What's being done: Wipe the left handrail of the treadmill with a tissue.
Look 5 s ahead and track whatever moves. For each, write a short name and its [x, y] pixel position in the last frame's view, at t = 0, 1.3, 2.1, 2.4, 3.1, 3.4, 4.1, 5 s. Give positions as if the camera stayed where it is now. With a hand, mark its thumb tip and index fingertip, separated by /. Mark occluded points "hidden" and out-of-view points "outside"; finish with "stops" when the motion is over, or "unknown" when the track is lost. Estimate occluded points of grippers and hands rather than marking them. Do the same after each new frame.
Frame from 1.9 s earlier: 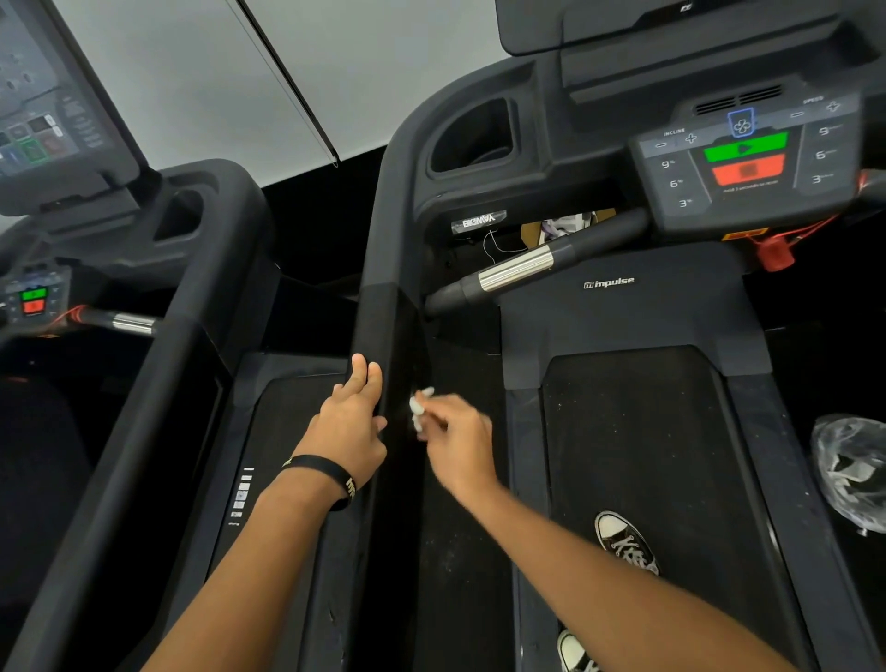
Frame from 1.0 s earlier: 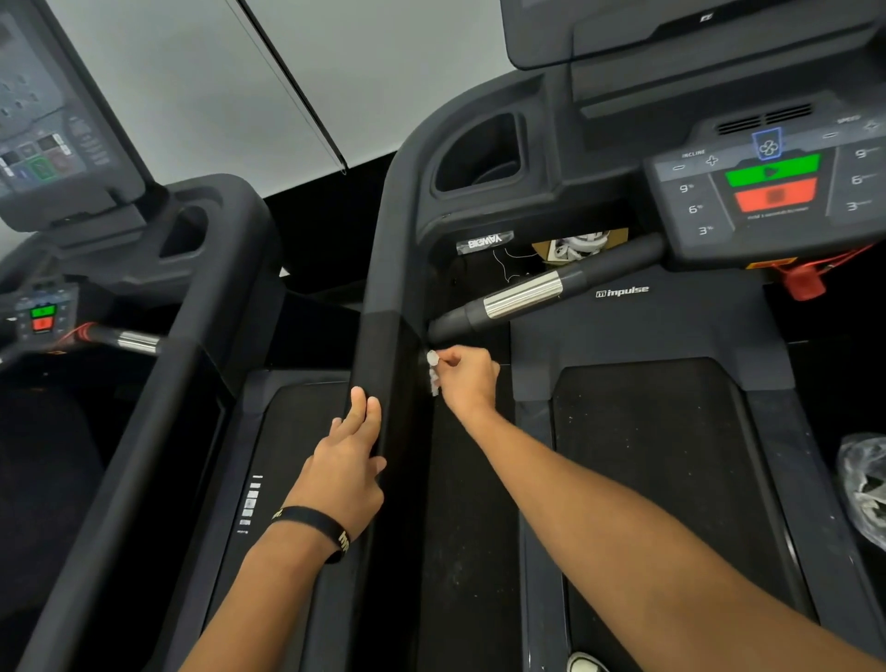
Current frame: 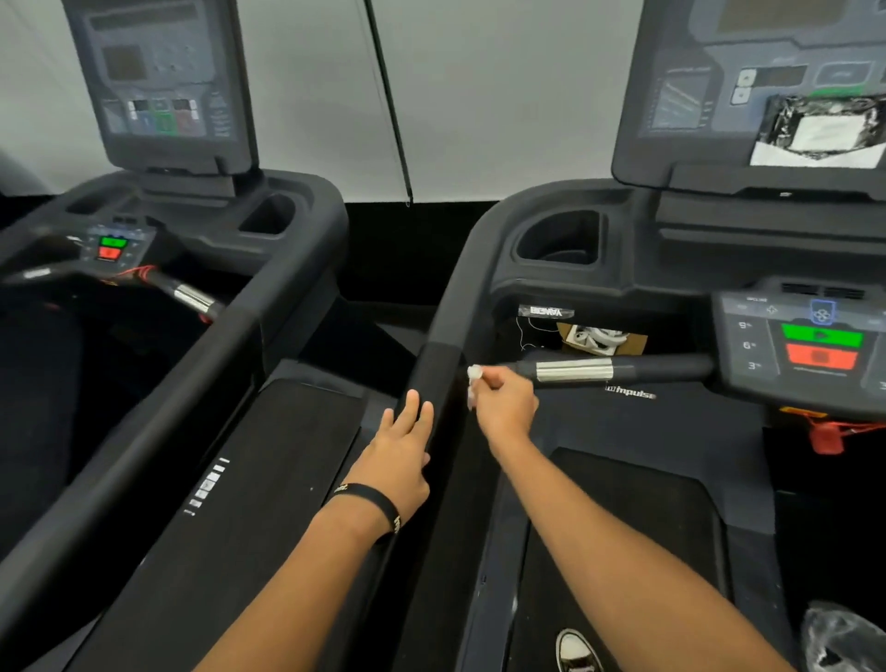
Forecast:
crumpled white tissue: [473, 382] [479, 385] [531, 348] [507, 373] [516, 369] [513, 370] [672, 363] [608, 371]
left hand: [418, 453]/[426, 395] [442, 399]/[454, 341] [442, 396]/[455, 340] [442, 397]/[456, 342] [439, 399]/[454, 344] [439, 399]/[454, 343] [439, 398]/[454, 343] [443, 394]/[450, 350]
right hand: [473, 376]/[467, 376] [489, 388]/[485, 390] [542, 348]/[539, 353] [527, 378]/[519, 387] [541, 366]/[534, 358] [539, 376]/[526, 375] [706, 365]/[683, 347] [622, 380]/[605, 341]

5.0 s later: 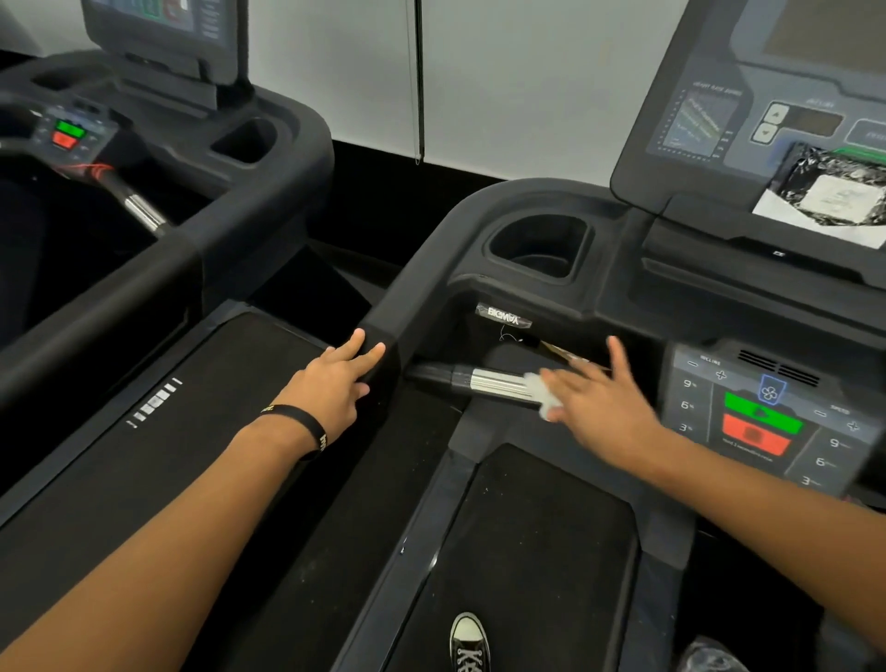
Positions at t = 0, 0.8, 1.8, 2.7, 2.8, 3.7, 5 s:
crumpled white tissue: [544, 395] [354, 427] [363, 424] outside outside [406, 377] [506, 368]
left hand: [361, 382]/[381, 337] [354, 385]/[379, 340] [356, 388]/[380, 342] [270, 475]/[300, 438] [271, 472]/[298, 442] [343, 389]/[358, 363] [478, 402]/[503, 359]
right hand: [555, 407]/[550, 363] [355, 438]/[361, 400] [360, 436]/[381, 403] outside outside [399, 407]/[385, 394] [536, 398]/[529, 382]

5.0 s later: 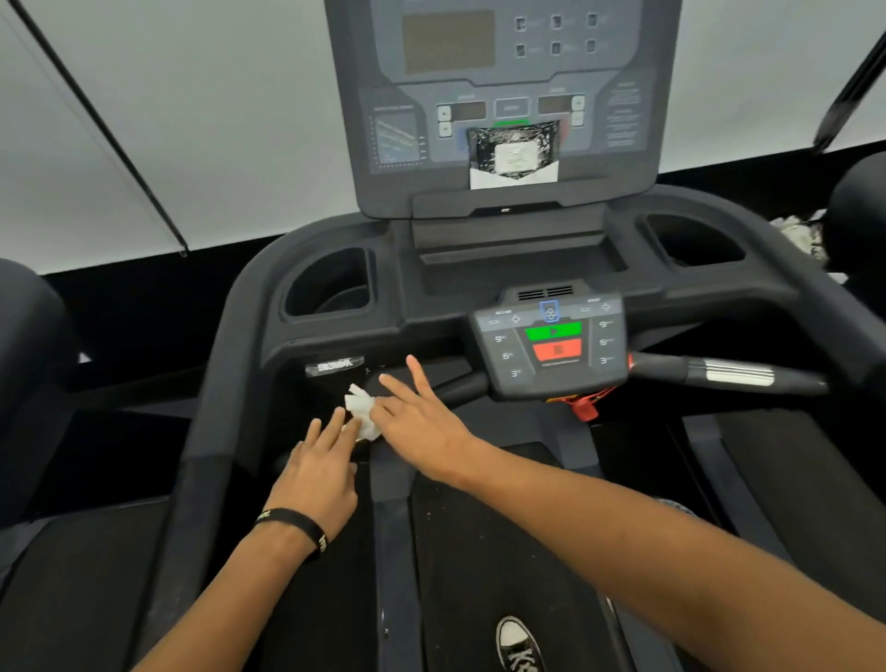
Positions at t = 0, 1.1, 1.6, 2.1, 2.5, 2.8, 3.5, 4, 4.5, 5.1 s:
crumpled white tissue: [361, 412] [632, 360] [628, 363] [736, 361] [685, 356] [796, 368] [733, 359] [806, 362] [839, 399] [793, 370]
left hand: [352, 459]/[353, 406] [616, 360]/[620, 318] [640, 364]/[644, 320] [653, 362]/[640, 344] [642, 361]/[632, 348] [640, 361]/[629, 351] [639, 357]/[639, 344] [636, 355]/[636, 345] [635, 356]/[632, 350] [646, 361]/[632, 347]
right hand: [401, 421]/[389, 411] [656, 383]/[639, 362] [650, 374]/[632, 324] [745, 390]/[724, 349] [715, 381]/[710, 344] [813, 389]/[814, 358] [725, 370]/[722, 354] [761, 370]/[811, 365] [824, 357]/[811, 387] [787, 384]/[802, 369]

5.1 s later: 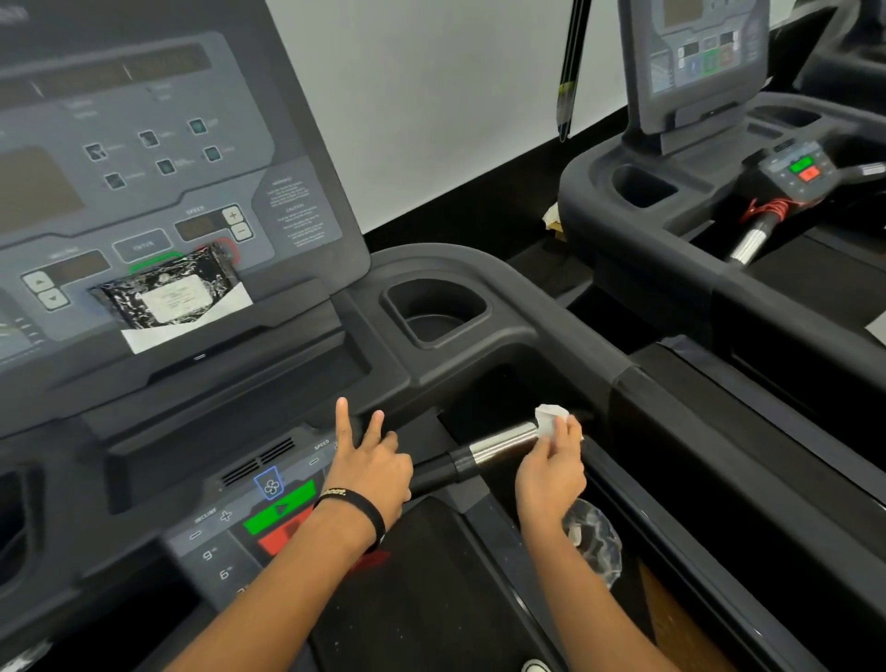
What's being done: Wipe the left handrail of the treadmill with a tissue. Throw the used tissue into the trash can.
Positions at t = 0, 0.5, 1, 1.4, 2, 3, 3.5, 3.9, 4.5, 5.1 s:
crumpled white tissue: [551, 418] [423, 464] [415, 438] [388, 357] [401, 442] [457, 430] [550, 470] [623, 575] [608, 595] [575, 579]
left hand: [406, 483]/[395, 464] [379, 508]/[364, 450] [388, 484]/[366, 411] [384, 484]/[361, 409] [383, 488]/[363, 413] [452, 466]/[437, 402] [534, 527]/[522, 432] [604, 630]/[594, 523] [602, 658]/[584, 576] [558, 625]/[549, 570]
right hand: [549, 437]/[559, 413] [383, 525]/[377, 461] [445, 434]/[416, 413] [381, 398]/[380, 345] [404, 458]/[387, 449] [484, 438]/[464, 429] [571, 487]/[559, 462] [646, 601]/[635, 568] [629, 617]/[618, 603] [590, 592]/[584, 583]

